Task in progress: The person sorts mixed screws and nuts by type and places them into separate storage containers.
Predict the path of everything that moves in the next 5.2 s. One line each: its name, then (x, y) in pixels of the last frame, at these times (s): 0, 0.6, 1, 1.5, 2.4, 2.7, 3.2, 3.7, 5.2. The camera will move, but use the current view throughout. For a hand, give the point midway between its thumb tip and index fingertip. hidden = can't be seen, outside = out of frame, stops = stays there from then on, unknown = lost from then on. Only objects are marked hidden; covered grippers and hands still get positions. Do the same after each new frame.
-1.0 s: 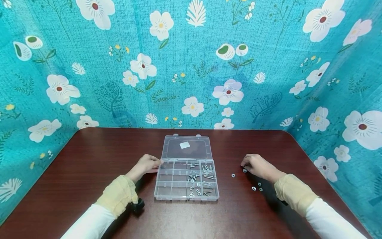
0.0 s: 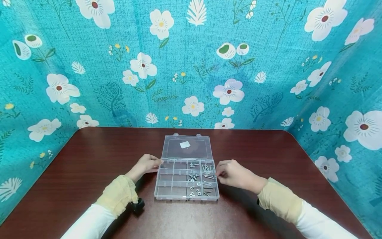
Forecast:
small silver nut: (217, 176) (198, 190) hidden hidden hidden hidden hidden hidden hidden
small silver nut: (259, 184) (259, 184) (259, 184) (259, 184) (259, 184) (258, 183) (250, 180) (229, 173) hidden
right hand: (222, 177) (201, 191) (213, 188) (234, 180) (259, 180) (261, 185) (255, 181) (232, 174) (226, 188)

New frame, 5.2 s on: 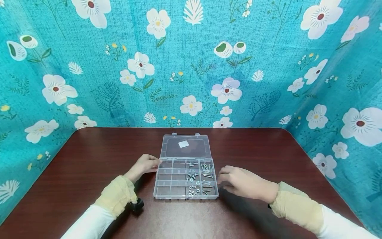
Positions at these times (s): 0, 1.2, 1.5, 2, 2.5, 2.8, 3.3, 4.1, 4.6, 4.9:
small silver nut: hidden hidden (258, 187) (256, 188) (242, 185) (224, 186) (198, 187) hidden hidden hidden
right hand: (224, 186) (260, 186) (260, 188) (260, 189) (247, 186) (228, 186) (203, 187) (224, 177) (234, 175) (235, 175)

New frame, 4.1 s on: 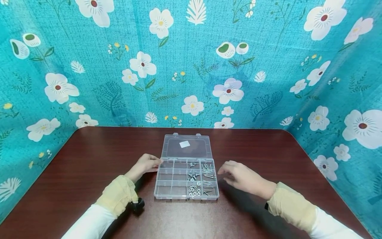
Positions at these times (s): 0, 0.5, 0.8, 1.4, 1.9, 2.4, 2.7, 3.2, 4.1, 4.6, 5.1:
small silver nut: (233, 175) (233, 175) (233, 175) (231, 178) (212, 179) (198, 188) hidden hidden hidden hidden hidden
silver flange nut: (253, 189) (253, 189) (253, 189) (253, 189) (253, 189) (253, 189) (253, 189) (253, 189) (253, 189) (243, 191) (217, 183)
right hand: (225, 178) (235, 176) (236, 176) (235, 179) (216, 181) (202, 190) (212, 190) (230, 192) (251, 194) (247, 191) (220, 185)

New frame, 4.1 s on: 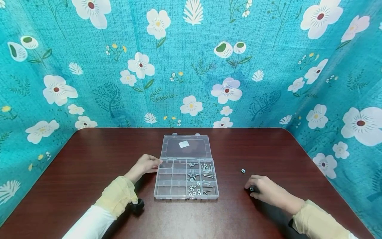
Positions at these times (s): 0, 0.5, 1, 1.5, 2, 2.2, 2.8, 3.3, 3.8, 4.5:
silver flange nut: (251, 189) (242, 190) (216, 182) (198, 188) hidden hidden hidden hidden hidden hidden
right hand: (251, 193) (246, 190) (219, 185) (203, 190) (214, 185) (221, 181) (240, 168) (245, 170) (242, 173) unknown

